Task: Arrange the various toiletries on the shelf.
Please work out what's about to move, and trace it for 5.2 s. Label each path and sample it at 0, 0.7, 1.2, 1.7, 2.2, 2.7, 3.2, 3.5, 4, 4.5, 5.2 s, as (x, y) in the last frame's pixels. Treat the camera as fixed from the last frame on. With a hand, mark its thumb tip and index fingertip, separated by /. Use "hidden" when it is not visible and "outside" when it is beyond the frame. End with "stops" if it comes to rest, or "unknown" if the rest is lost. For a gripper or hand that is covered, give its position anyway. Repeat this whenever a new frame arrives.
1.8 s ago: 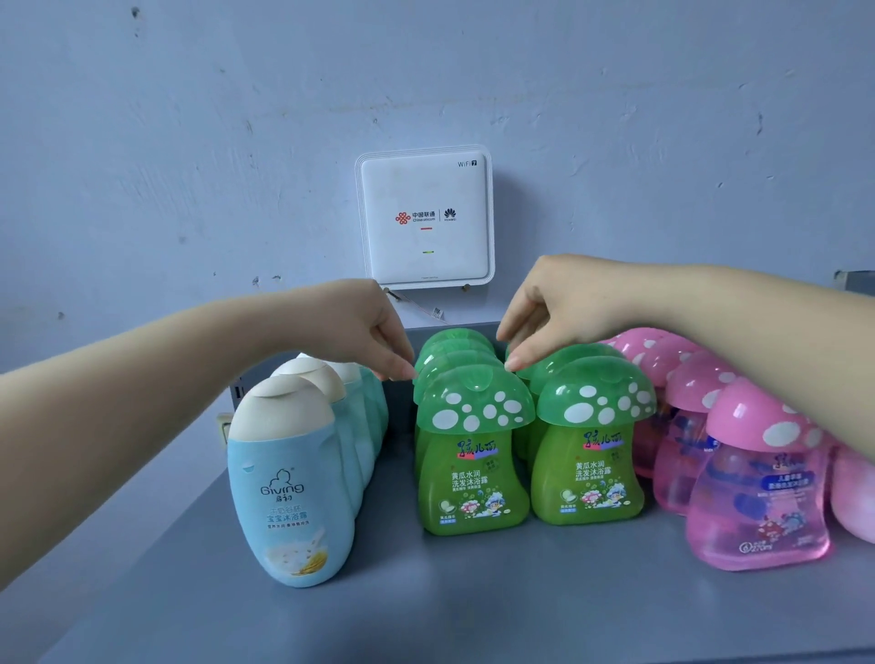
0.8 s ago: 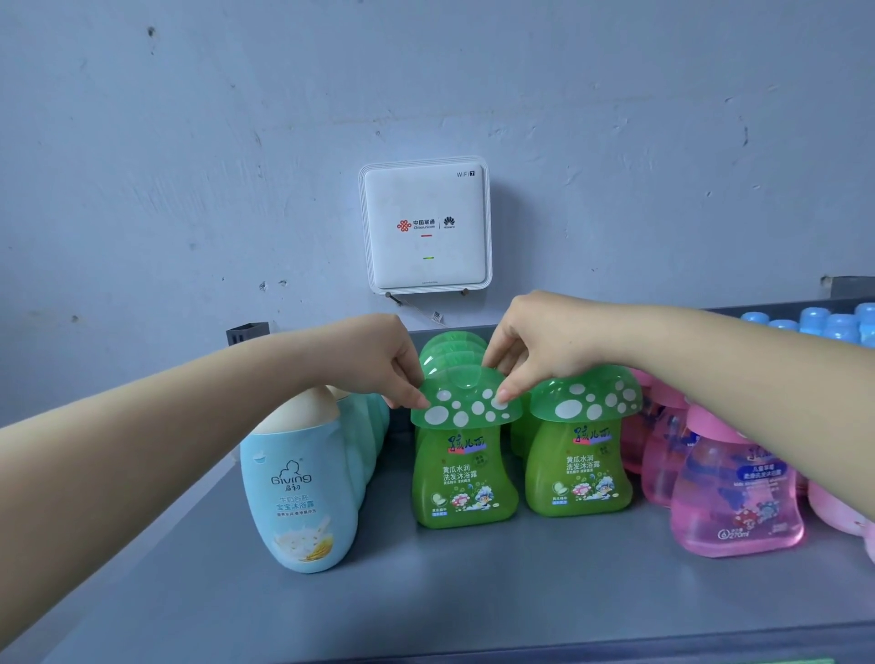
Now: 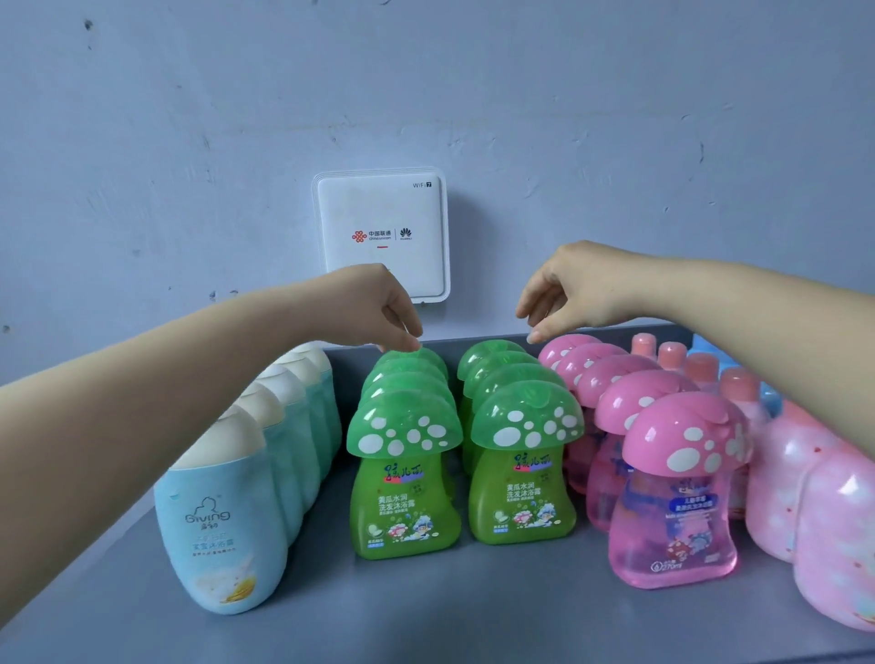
left hand: (418, 345)/(421, 336) (479, 367)/(483, 359) (501, 423)/(497, 409) (506, 421)/(506, 405) (477, 381)/(483, 371) (508, 424)/(502, 405) (466, 380)/(488, 375) (481, 393)/(488, 379) (477, 393)/(483, 381) (472, 365)/(480, 356) (459, 368)/(481, 357)
right hand: (525, 344)/(515, 322) (543, 365)/(533, 354) (558, 396)/(541, 387) (555, 423)/(539, 386) (566, 378)/(554, 363) (569, 425)/(549, 396) (561, 366)/(543, 354) (547, 393)/(526, 367) (540, 393)/(526, 375) (543, 370)/(528, 350) (526, 371)/(516, 355)

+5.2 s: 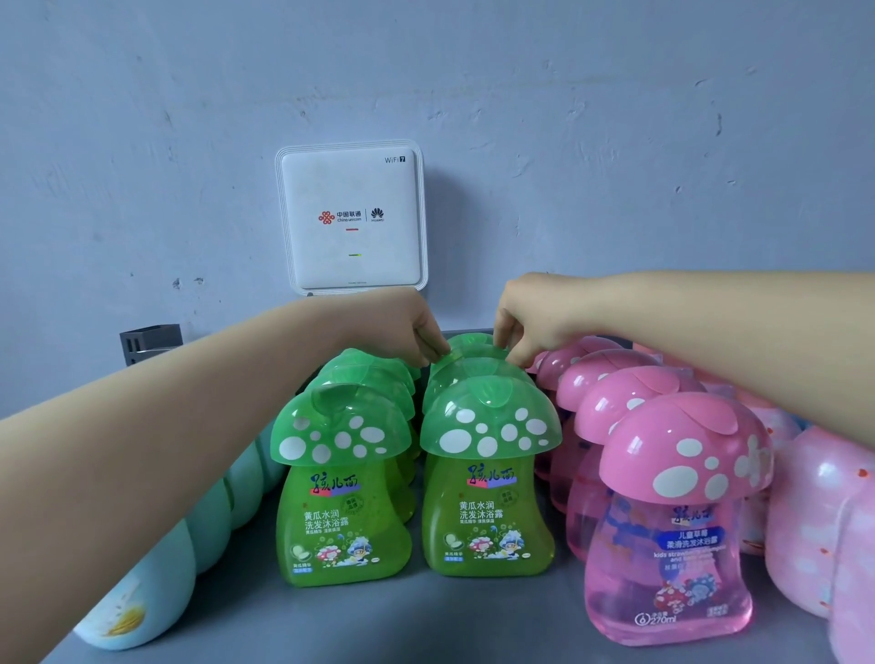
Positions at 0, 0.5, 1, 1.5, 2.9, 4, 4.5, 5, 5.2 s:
left hand: (423, 363)/(452, 351) (423, 334)/(442, 321) (432, 351)/(448, 342) (425, 349)/(449, 344) (662, 433)/(630, 373) (664, 484)/(625, 413) (676, 480)/(633, 411) (669, 480)/(644, 417) (582, 388)/(585, 362)
right hand: (502, 368)/(494, 351) (497, 348)/(495, 331) (509, 351)/(500, 333) (507, 345)/(504, 347) (760, 439)/(717, 373) (718, 463)/(705, 392) (728, 469)/(715, 397) (724, 470)/(716, 400) (749, 383)/(723, 338)

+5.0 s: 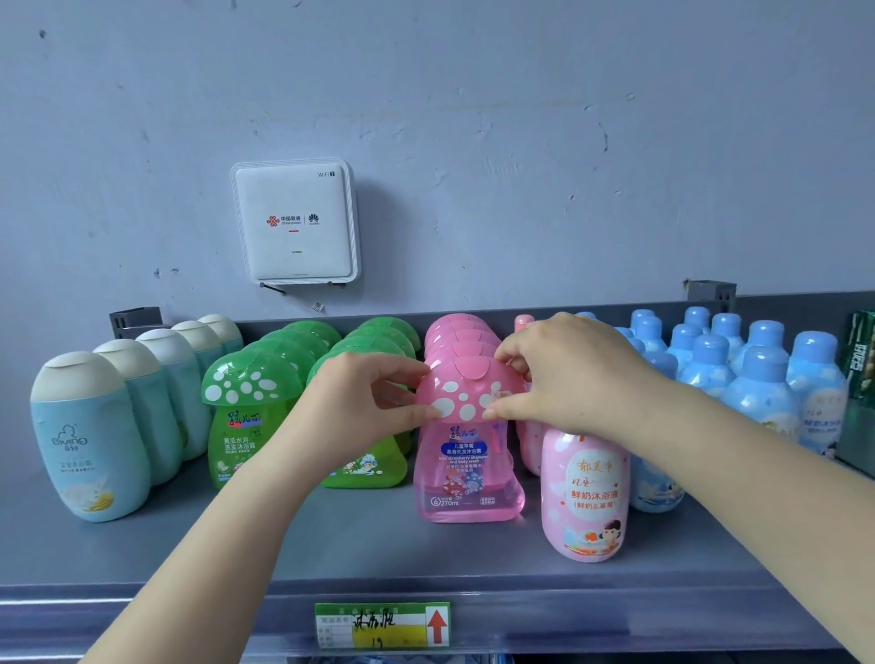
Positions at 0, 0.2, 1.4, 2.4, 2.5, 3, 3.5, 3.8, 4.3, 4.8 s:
left hand: (440, 412)/(436, 373) (396, 353)/(398, 336) (427, 356)/(438, 344) (423, 328)/(430, 321) (424, 336)/(434, 330) (423, 342)/(430, 336) (426, 341)/(433, 337) (423, 313)/(427, 308) (428, 326)/(438, 327) (423, 327)/(439, 328)
right hand: (468, 405)/(496, 364) (490, 350)/(504, 321) (494, 357)/(482, 343) (489, 337)/(484, 323) (490, 341)/(485, 328) (489, 341)/(487, 339) (489, 345)/(488, 339) (488, 332)/(488, 317) (489, 334)/(489, 328) (486, 335)/(485, 331)

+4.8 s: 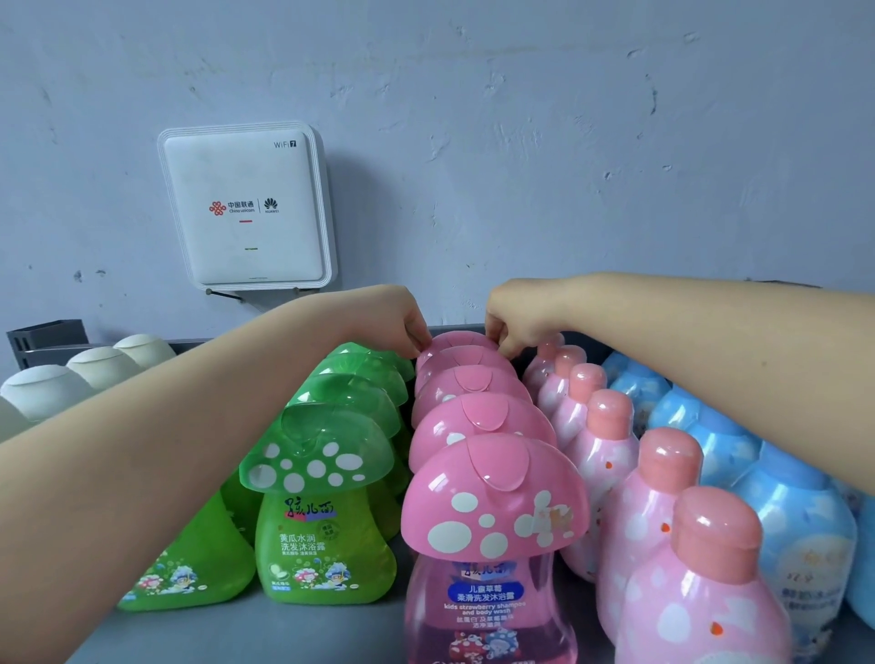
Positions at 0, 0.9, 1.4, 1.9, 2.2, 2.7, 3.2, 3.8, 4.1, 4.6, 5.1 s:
pink round-capped body wash bottle: (706, 616) (706, 616) (706, 616) (685, 643) (701, 655) (700, 646) stops
left hand: (417, 351)/(438, 349) (440, 301)/(456, 287) (596, 488)/(576, 440) outside/(672, 580) outside/(724, 615) (658, 537)/(656, 460) (638, 498)/(592, 488) (629, 494)/(587, 492) (630, 498)/(587, 494) (621, 486)/(593, 484) (617, 430)/(614, 415)
right hand: (499, 358)/(498, 351) (556, 288)/(532, 261) (750, 502)/(752, 444) outside/(710, 564) outside/(713, 561) (811, 543)/(775, 445) (683, 527)/(683, 493) (677, 519)/(671, 494) (676, 521)/(664, 493) (677, 520)/(638, 440) (687, 448)/(656, 404)

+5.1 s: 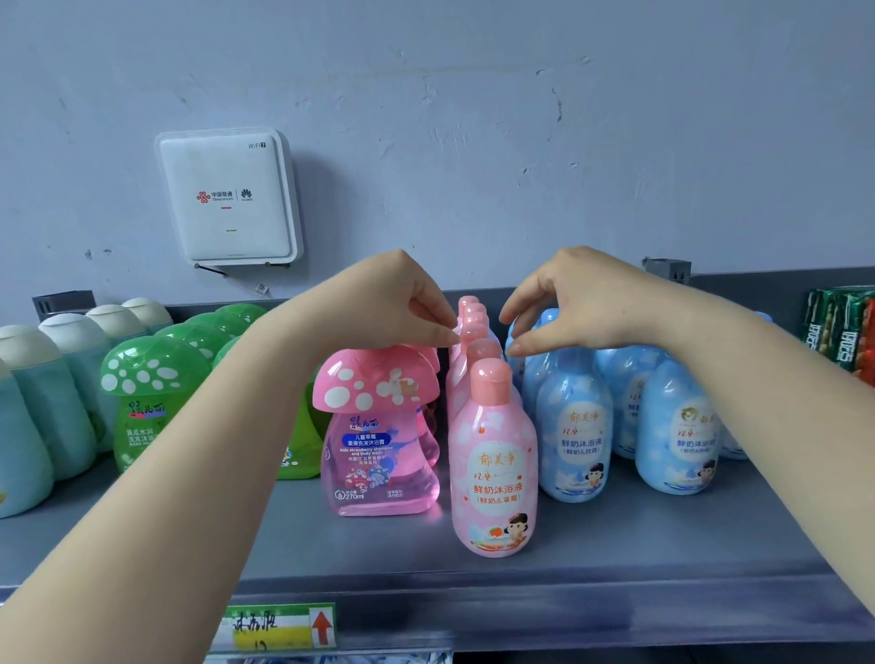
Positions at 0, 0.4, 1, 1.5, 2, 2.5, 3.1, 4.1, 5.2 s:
left hand: (456, 338)/(461, 332) (451, 324)/(458, 319) (458, 344)/(456, 345) (458, 348)/(447, 345) (454, 319)/(460, 318) (451, 335)/(444, 336) (449, 339)/(434, 336) (450, 321)/(450, 319) (452, 321)/(442, 317)
right hand: (505, 352)/(493, 327) (503, 329)/(497, 314) (493, 362)/(498, 346) (488, 364)/(499, 346) (494, 332)/(493, 320) (489, 341)/(490, 325) (488, 353)/(491, 334) (486, 326)/(486, 314) (478, 331)/(487, 321)

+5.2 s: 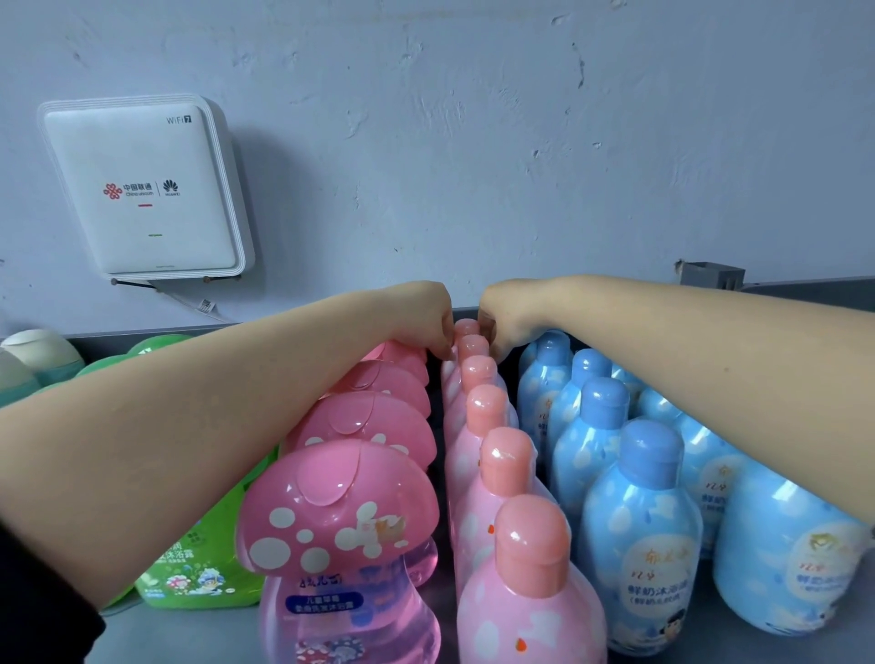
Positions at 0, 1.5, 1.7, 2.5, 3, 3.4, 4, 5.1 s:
pink round-capped body wash bottle: (532, 619) (532, 619) (532, 619) (532, 619) (532, 619) (525, 636) (523, 654) outside
left hand: (448, 352)/(435, 352) (467, 373)/(473, 375) (456, 431)/(465, 421) (487, 510)/(477, 498) (485, 506)/(475, 482) (507, 662)/(482, 585) (499, 658)/(484, 613) (660, 489)/(636, 455)
right hand: (481, 364)/(491, 348) (615, 400)/(601, 368) (554, 422)/(538, 383) (521, 527)/(523, 476) (526, 529)/(525, 466) outside/(543, 548) (548, 662)/(536, 547) (721, 507)/(698, 445)

